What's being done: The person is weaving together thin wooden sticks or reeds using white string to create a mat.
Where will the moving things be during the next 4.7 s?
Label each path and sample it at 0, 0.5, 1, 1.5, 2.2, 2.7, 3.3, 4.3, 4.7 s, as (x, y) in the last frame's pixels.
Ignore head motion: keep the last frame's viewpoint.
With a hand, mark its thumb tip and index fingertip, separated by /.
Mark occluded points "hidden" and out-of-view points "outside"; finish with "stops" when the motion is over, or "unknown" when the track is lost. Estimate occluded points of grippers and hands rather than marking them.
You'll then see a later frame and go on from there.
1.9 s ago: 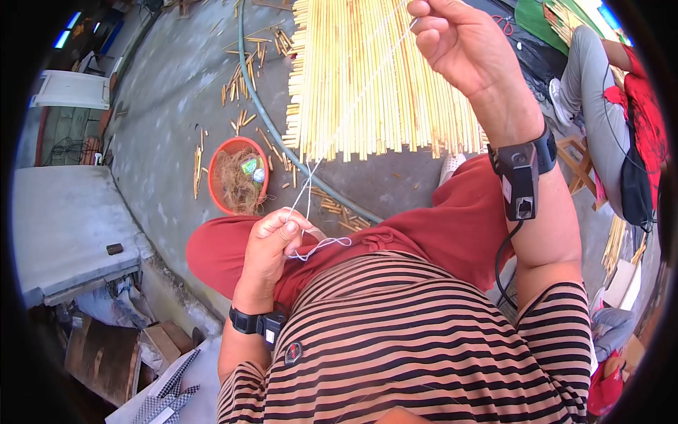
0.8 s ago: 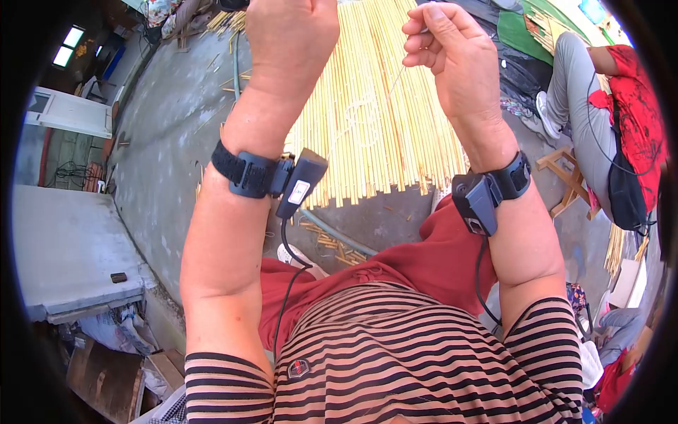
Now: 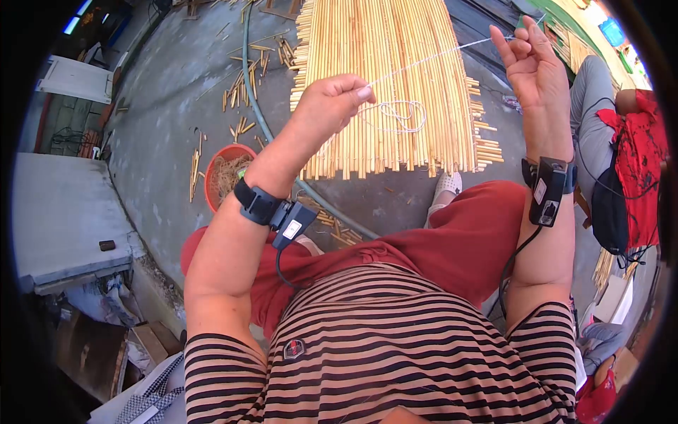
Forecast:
woven reed mat: (383, 74) (383, 74) (356, 94) (351, 95) (350, 95) (349, 95) (350, 94) stops
white string: (397, 106) (378, 119) (351, 113) (347, 110) stops
left hand: (368, 91)/(374, 102) (275, 153)/(279, 156) (304, 168)/(311, 164) (310, 166)/(310, 161) (309, 164)/(310, 160) (309, 165)/(310, 160) (312, 167)/(308, 159) stops
right hand: (537, 27)/(524, 19) (426, 52)/(423, 60) (335, 148)/(332, 149) (325, 152)/(326, 155) (323, 150)/(325, 153) (322, 149)/(324, 152) (321, 145)/(324, 150) (318, 146)/(319, 150) (317, 162)/(324, 153)

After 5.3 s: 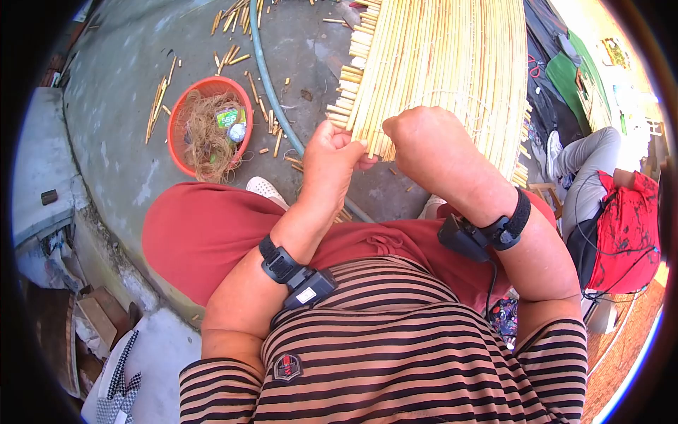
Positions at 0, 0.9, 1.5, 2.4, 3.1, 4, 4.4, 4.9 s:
left hand: (364, 141)/(358, 127) (362, 140)/(357, 127) (362, 137)/(355, 126) (361, 134)/(356, 122) (362, 136)/(357, 122) (363, 132)/(356, 124) (361, 129)/(356, 118) (362, 126)/(359, 118)
right hand: (401, 146)/(404, 142) (398, 143)/(400, 140) (398, 139)/(399, 136) (398, 131)/(396, 129) (383, 138)/(387, 135) (387, 133)/(389, 127) (390, 123)/(393, 119) (384, 127)/(385, 122)

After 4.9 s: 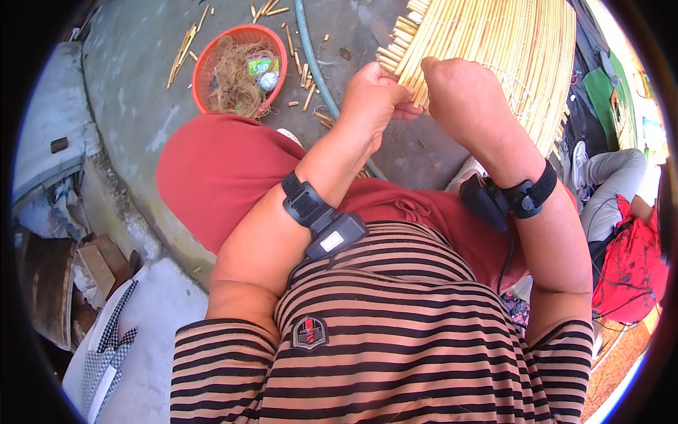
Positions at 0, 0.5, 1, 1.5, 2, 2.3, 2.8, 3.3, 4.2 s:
woven reed mat: (493, 40) (497, 56) (505, 81) (525, 77) (510, 82) (532, 69) (512, 62) (511, 66) (507, 71)
white string: (514, 87) (513, 89) (509, 83) (520, 97) (518, 96) (537, 101) stops
left hand: (413, 85)/(409, 77) (415, 96)/(412, 82) (418, 92)/(412, 84) (414, 76)/(421, 71) (401, 80)/(403, 73) (418, 94)/(412, 83) (411, 96)/(399, 78) (424, 104)/(418, 79) (426, 105)/(416, 77)
right hand: (436, 89)/(438, 85) (435, 96)/(435, 90) (426, 92)/(429, 83) (413, 140)/(408, 101) (405, 128)/(401, 100) (493, 64)/(501, 42) (421, 118)/(404, 129) (442, 95)/(421, 91) (429, 83)/(421, 87)

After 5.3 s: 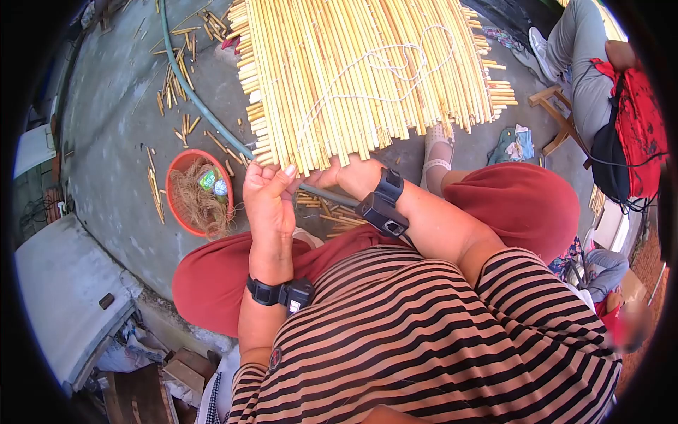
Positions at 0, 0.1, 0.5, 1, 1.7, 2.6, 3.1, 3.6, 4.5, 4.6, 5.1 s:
woven reed mat: (360, 69) (358, 71) (356, 73) (347, 53) (421, 138) hidden hidden (82, 137) hidden hidden hidden
white string: (390, 66) (390, 66) (390, 66) (390, 66) (390, 66) hidden (145, 365) (128, 120) (229, 138) (220, 132) (216, 143)
left hand: (292, 167)/(275, 149) (291, 165)/(274, 146) (277, 159)/(260, 145) (286, 167)/(252, 139) (340, 226)/(389, 224) unknown
right hand: (321, 135)/(315, 148) (323, 136)/(318, 149) (327, 141)/(325, 152) (344, 178)/(327, 154) (500, 241)/(459, 205) (421, 389)/(432, 382) (356, 364)/(343, 356) (338, 339)/(328, 325) (124, 60)/(134, 77) (114, 64)/(121, 82) (105, 64)/(107, 86)

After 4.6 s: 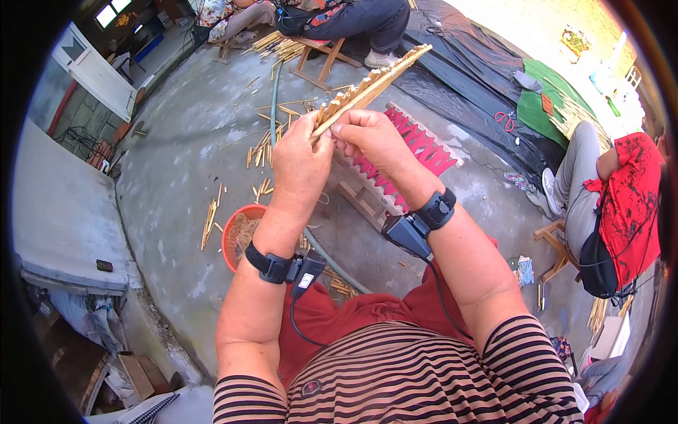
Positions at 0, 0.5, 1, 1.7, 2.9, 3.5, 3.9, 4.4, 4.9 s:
woven reed mat: (369, 90) (362, 92) (288, 111) (311, 116) (308, 113) (310, 110) (322, 90) (350, 82) (337, 103)
white string: (322, 197) (317, 202) (291, 144) (392, 125) (351, 162) (335, 169) (289, 103) (303, 102) (334, 202)
left hand: (326, 132)/(319, 111) (323, 125)/(315, 108) (255, 97)/(244, 88) (272, 121)/(261, 109) (263, 131)/(253, 122) (265, 108)/(258, 97) (240, 111)/(218, 101) (326, 95)/(323, 90) (322, 224)/(330, 220)
right hand: (336, 127)/(333, 136) (331, 122)/(328, 132) (331, 201)/(337, 208) (494, 160)/(497, 161) (377, 111)/(379, 109) (346, 92)/(347, 92) (339, 72)/(341, 72) (343, 47)/(342, 44) (346, 61)/(348, 61)

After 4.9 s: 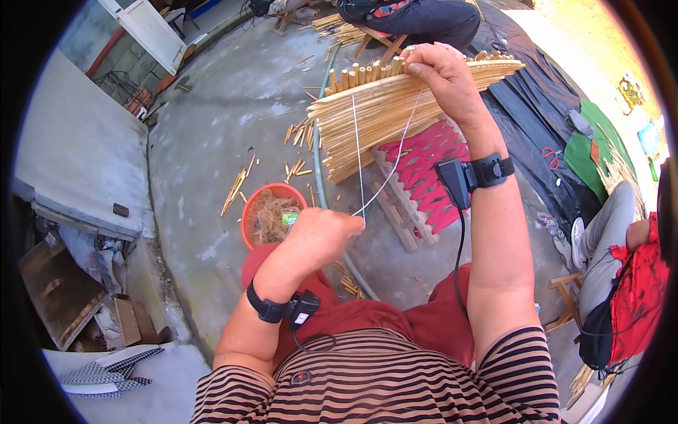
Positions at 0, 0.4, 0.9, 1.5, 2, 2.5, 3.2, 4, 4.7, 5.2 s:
woven reed mat: (390, 109) (385, 113) (396, 114) (400, 111) (404, 112) (409, 105) (397, 114) stops
white string: (363, 207) (334, 151) (341, 139) (313, 137) (372, 191) (381, 114) (369, 208) (330, 147) (392, 171) (400, 184)
left hand: (345, 232)/(355, 230) (316, 169)/(315, 166) (329, 160)/(326, 157) (277, 144)/(280, 136) (228, 218)/(225, 212) (389, 130)/(382, 115) (340, 222)/(350, 212) (296, 154)/(301, 150) (325, 139)/(321, 142) (320, 142)/(316, 146)

